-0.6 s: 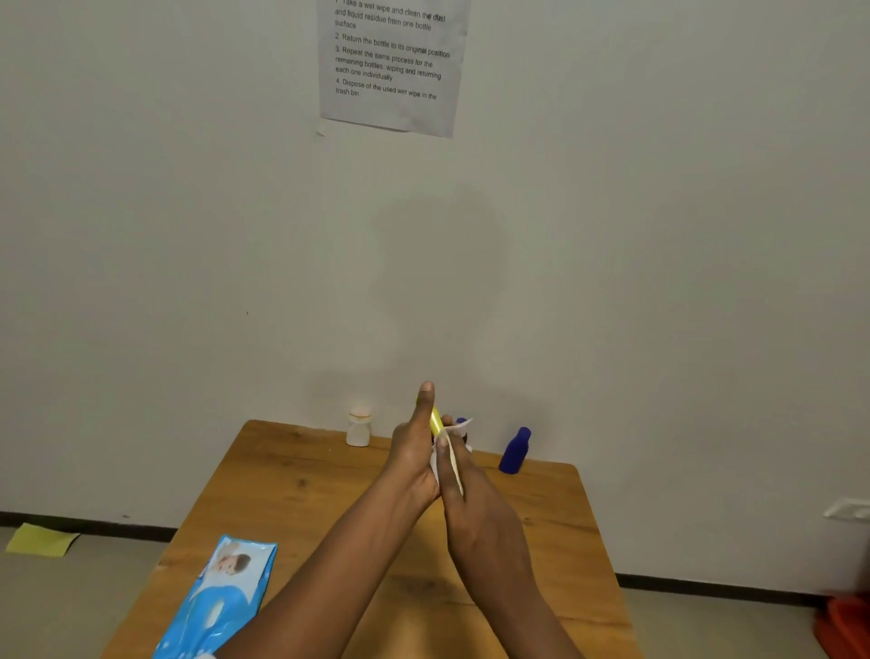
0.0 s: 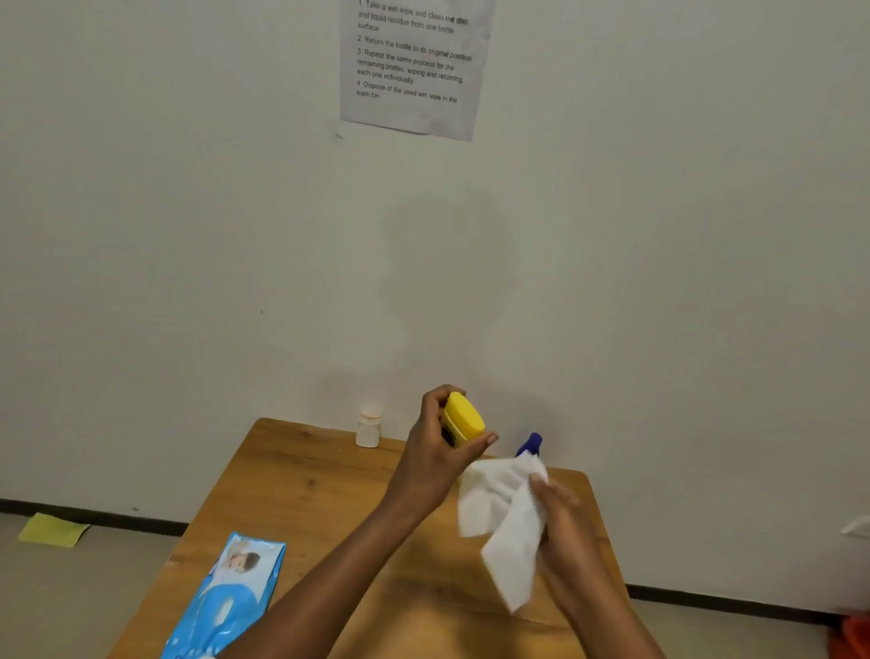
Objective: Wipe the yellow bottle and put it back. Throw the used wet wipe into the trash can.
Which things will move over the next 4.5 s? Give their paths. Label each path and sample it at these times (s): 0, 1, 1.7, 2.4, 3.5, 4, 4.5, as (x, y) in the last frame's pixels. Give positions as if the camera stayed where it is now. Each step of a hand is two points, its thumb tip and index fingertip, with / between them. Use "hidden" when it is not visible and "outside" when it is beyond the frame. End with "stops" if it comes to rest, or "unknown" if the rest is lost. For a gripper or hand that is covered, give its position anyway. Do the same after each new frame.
yellow lotion bottle: (461, 421) (458, 436) (338, 419) (315, 415) stops
white wet wipe: (506, 519) (470, 421) (356, 451) (322, 438) (327, 452) (292, 465) (239, 486)
left hand: (495, 435)/(465, 394) (484, 442)/(475, 403) (337, 415)/(339, 388) (304, 419)/(309, 415) (297, 431)/(298, 425) (293, 446)/(308, 450) (232, 451)/(241, 440)
right hand: (526, 474)/(520, 474) (463, 432)/(461, 393) (341, 426)/(346, 423) (323, 416)/(323, 426) (328, 432)/(328, 434) (283, 458)/(284, 447) (259, 458)/(252, 439)

